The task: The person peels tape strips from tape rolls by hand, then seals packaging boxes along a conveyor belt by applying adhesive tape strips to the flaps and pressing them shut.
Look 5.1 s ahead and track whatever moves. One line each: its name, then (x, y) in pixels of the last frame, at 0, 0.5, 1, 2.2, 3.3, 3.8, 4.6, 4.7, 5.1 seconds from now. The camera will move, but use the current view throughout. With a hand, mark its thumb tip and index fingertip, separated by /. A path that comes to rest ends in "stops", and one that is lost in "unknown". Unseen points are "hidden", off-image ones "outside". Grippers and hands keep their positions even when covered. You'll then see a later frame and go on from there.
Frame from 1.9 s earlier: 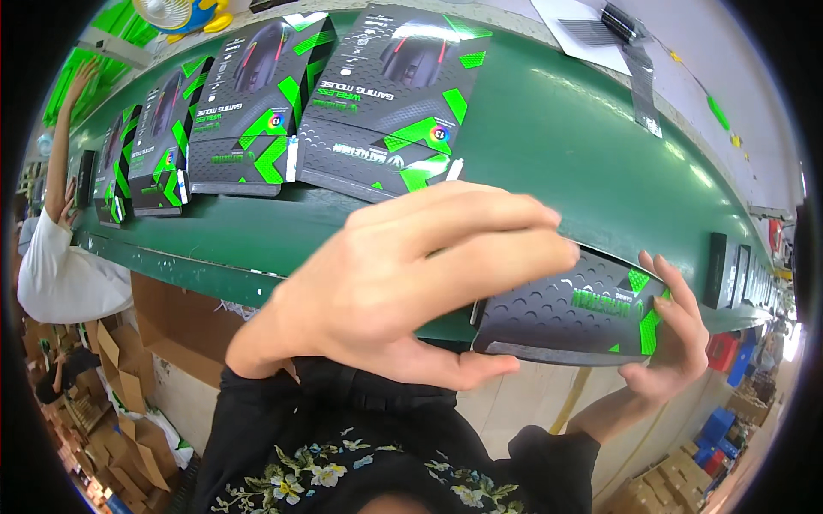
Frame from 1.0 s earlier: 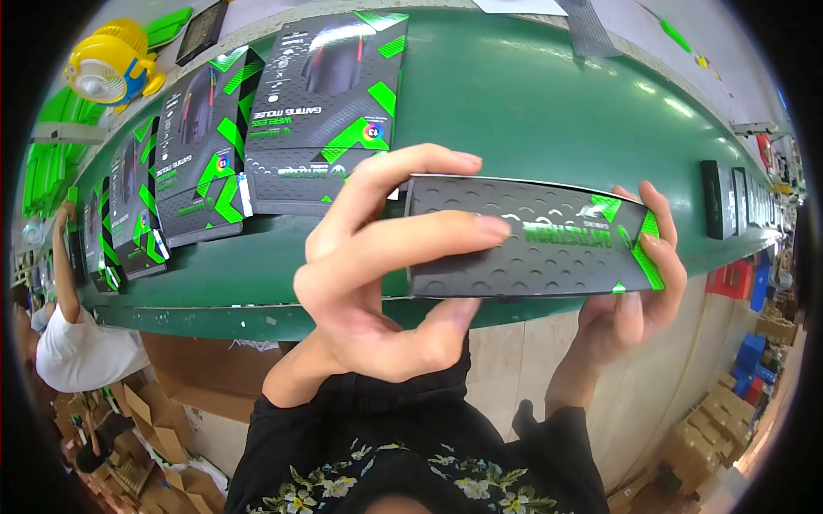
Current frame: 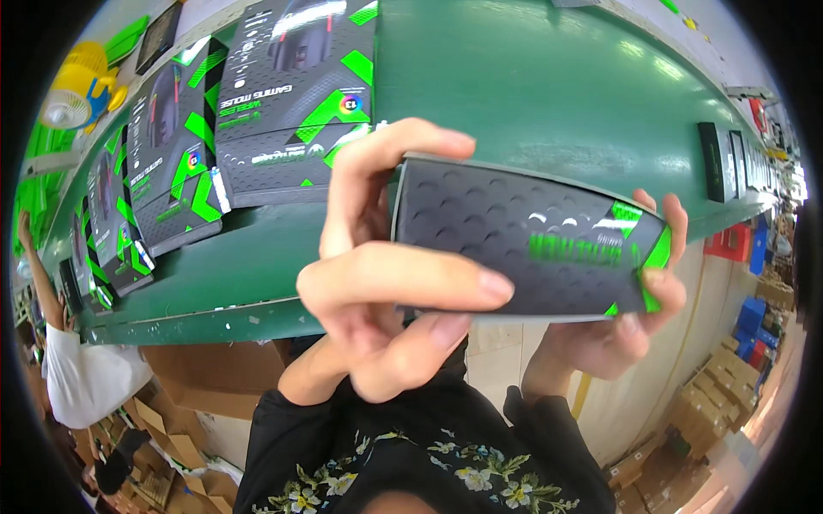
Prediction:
black and green gaming mouse box: (530, 242) (536, 232) (525, 211) (597, 133) stops
black and green gaming mouse box: (296, 103) (296, 103) (296, 103) (335, 171) (329, 179) (369, 175) (400, 180) (399, 179) (394, 182)
white tape backing strip: hidden hidden hidden (273, 255) (279, 278) (242, 375) hidden hidden hidden
white tape backing strip: hidden hidden hidden (403, 271) (399, 271) (430, 276) (467, 264) (466, 264) (460, 265)
left hand: (456, 330)/(485, 265) (419, 316)/(413, 95) (509, 284)/(523, 177) (299, 252)/(265, 198) (266, 257)/(264, 251) (228, 367)/(225, 363) (180, 340)/(182, 333) (199, 336)/(201, 329) (253, 316)/(253, 311)
right hand: (640, 308)/(652, 256) (670, 294)/(677, 195) (621, 299)/(665, 179) (460, 240)/(467, 218) (472, 233)/(480, 225) (500, 226)/(511, 215) (519, 230)/(522, 220) (516, 228)/(518, 219) (510, 231)/(510, 221)

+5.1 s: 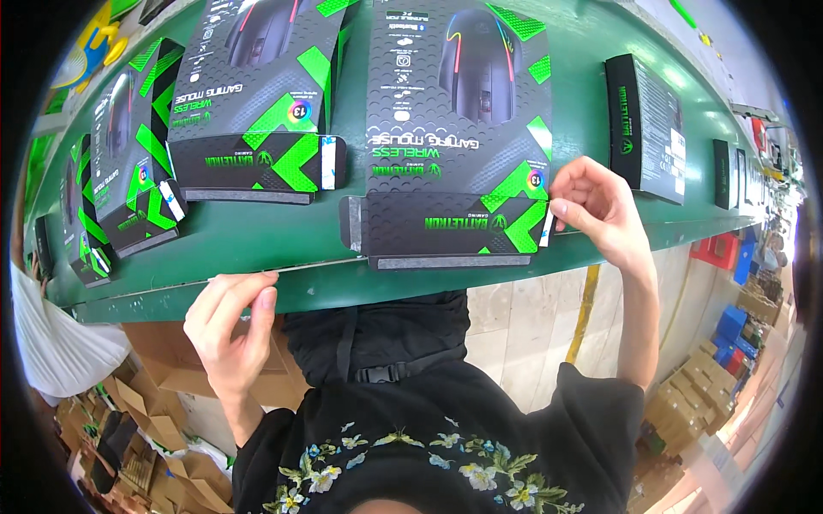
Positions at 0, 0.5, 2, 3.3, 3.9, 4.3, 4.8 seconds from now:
black and green gaming mouse box: (459, 135) (463, 130) (460, 146) (658, 105) (678, 157) (696, 177) (682, 145)
white tape backing strip: (547, 227) (549, 230) (566, 236) hidden hidden hidden hidden
left hand: (263, 283)/(264, 276) (291, 290)/(287, 282) (313, 261)/(329, 226) (675, 53)/outside (642, 107)/(659, 109) (647, 214)/(649, 156) (612, 133)/(672, 71)
right hand: (554, 205)/(553, 196) (556, 213)/(559, 205) (572, 248)/(585, 240) (720, 175)/(712, 131) (712, 198)/(724, 161) (722, 242)/(720, 178) (696, 192)/(710, 155)

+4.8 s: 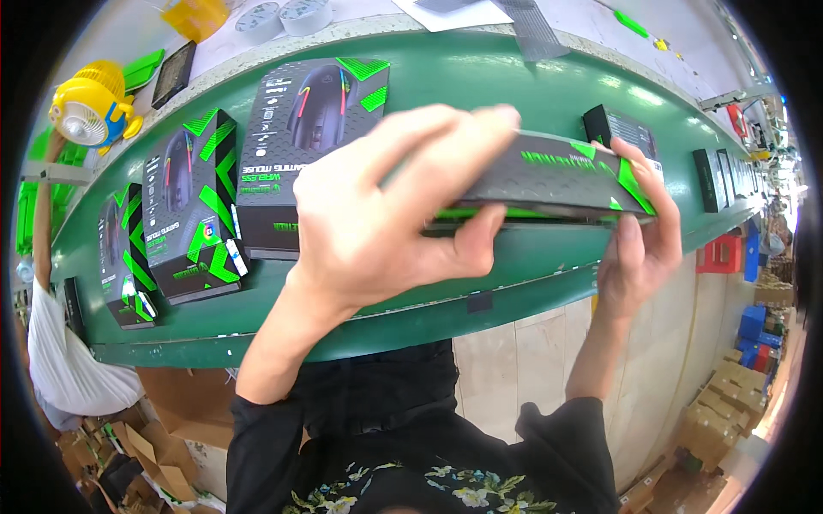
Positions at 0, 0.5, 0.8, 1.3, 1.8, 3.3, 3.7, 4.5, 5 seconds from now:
black and green gaming mouse box: (547, 180) (532, 181) (537, 166) (579, 175) (365, 195) (577, 135) stops
black and green gaming mouse box: (306, 141) (306, 141) (306, 141) (306, 141) (337, 204) (380, 189) (403, 179) (413, 179) (421, 137)
white tape backing strip: hidden hidden hidden hidden (272, 273) (297, 285) (221, 422) hidden hidden
white tape backing strip: (271, 261) (271, 261) (271, 261) (271, 261) (424, 263) hidden hidden hidden hidden
left hand: (449, 202)/(475, 113) (457, 224)/(466, 112) (456, 200)/(455, 80) (343, 137)/(304, 97) (288, 275)/(268, 248) (288, 266)/(284, 267) (219, 412)/(216, 409) (323, 299)/(343, 270) (161, 162)/(216, 80)
right hand: (606, 220)/(613, 172) (644, 225)/(620, 161) (642, 200)/(636, 129) (656, 104)/(647, 92) (449, 246)/(445, 232) (336, 402)/(313, 384) (537, 255)/(537, 218) (503, 310)/(503, 227) (589, 177)/(573, 101)

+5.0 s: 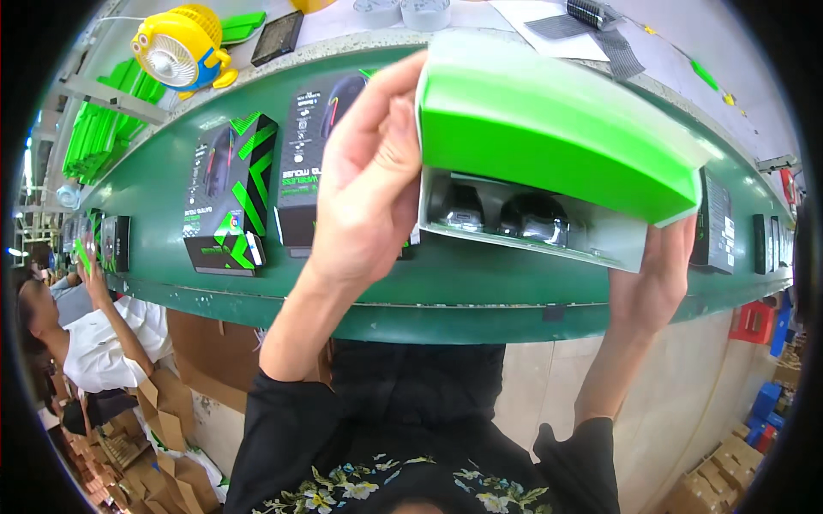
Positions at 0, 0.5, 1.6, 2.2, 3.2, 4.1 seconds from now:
black and green gaming mouse box: (553, 161) (537, 193) (545, 191) (549, 179) (547, 167) (547, 167)
black and green gaming mouse box: (315, 148) (315, 148) (315, 148) (315, 148) (357, 163) (347, 198)
white tape backing strip: hidden hidden hidden hidden (290, 221) (298, 274)
white tape backing strip: (420, 222) (420, 222) (420, 222) (420, 222) (420, 222) (441, 267)
left hand: (396, 106)/(437, 59) (414, 200)/(453, 172) (458, 224)/(475, 127) (450, 186)/(469, 109) (300, 219)/(289, 194) (294, 263)/(289, 257)
right hand: (676, 221)/(672, 162) (655, 237)/(634, 191) (650, 236)/(630, 178) (650, 211)/(649, 142) (453, 223)/(454, 190) (452, 259)/(454, 250)

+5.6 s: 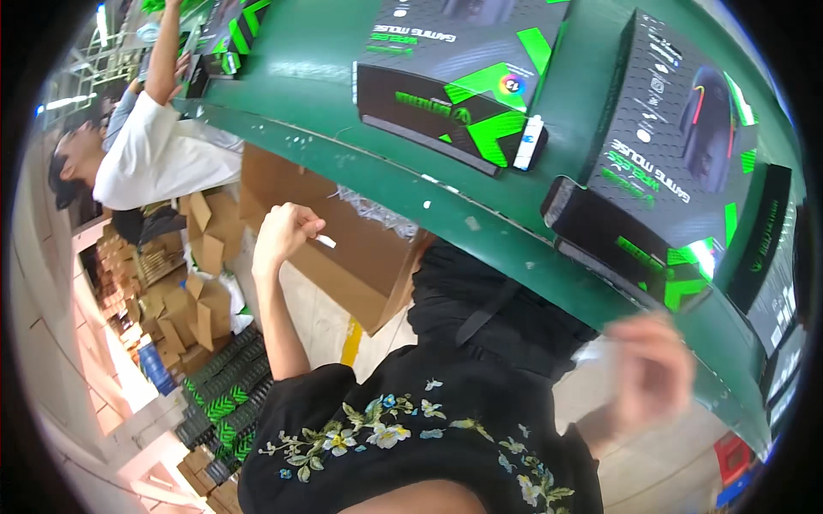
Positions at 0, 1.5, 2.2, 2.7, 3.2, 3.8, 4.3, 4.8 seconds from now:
black and green gaming mouse box: (669, 167) (750, 198) (730, 266) (734, 231) (718, 242) (722, 225) (732, 200) (758, 171)

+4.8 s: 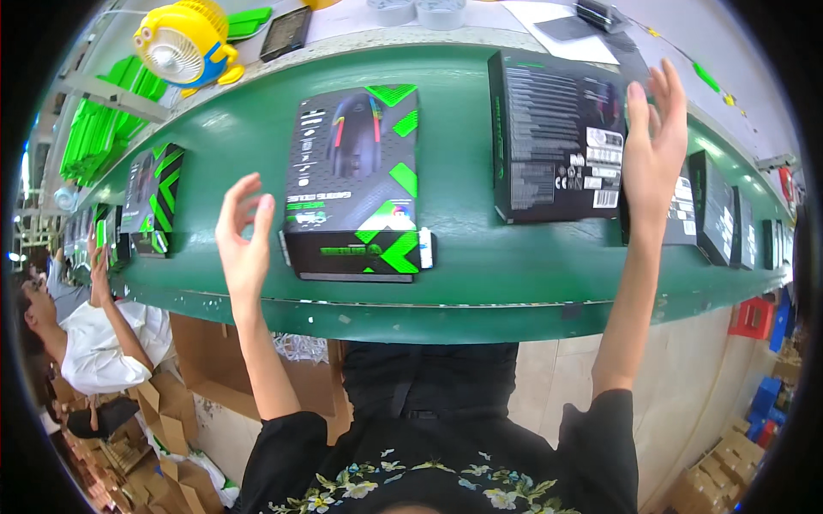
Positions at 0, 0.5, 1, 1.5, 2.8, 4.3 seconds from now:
black and green gaming mouse box: (354, 180) (360, 189) (362, 189) (380, 189) (431, 193) (432, 223)
white tape backing strip: (426, 248) (442, 249) (437, 248) (448, 245) hidden hidden
left hand: (270, 196)/(257, 173) (296, 261)/(293, 249) (299, 266)/(294, 250) (304, 262)/(298, 249) (260, 371)/(256, 374) (236, 255)/(252, 202)
right hand: (628, 88)/(650, 66) (453, 234)/(451, 221) (454, 236)/(457, 228) (458, 237)/(462, 229) (363, 380)/(347, 361) (539, 225)/(515, 160)

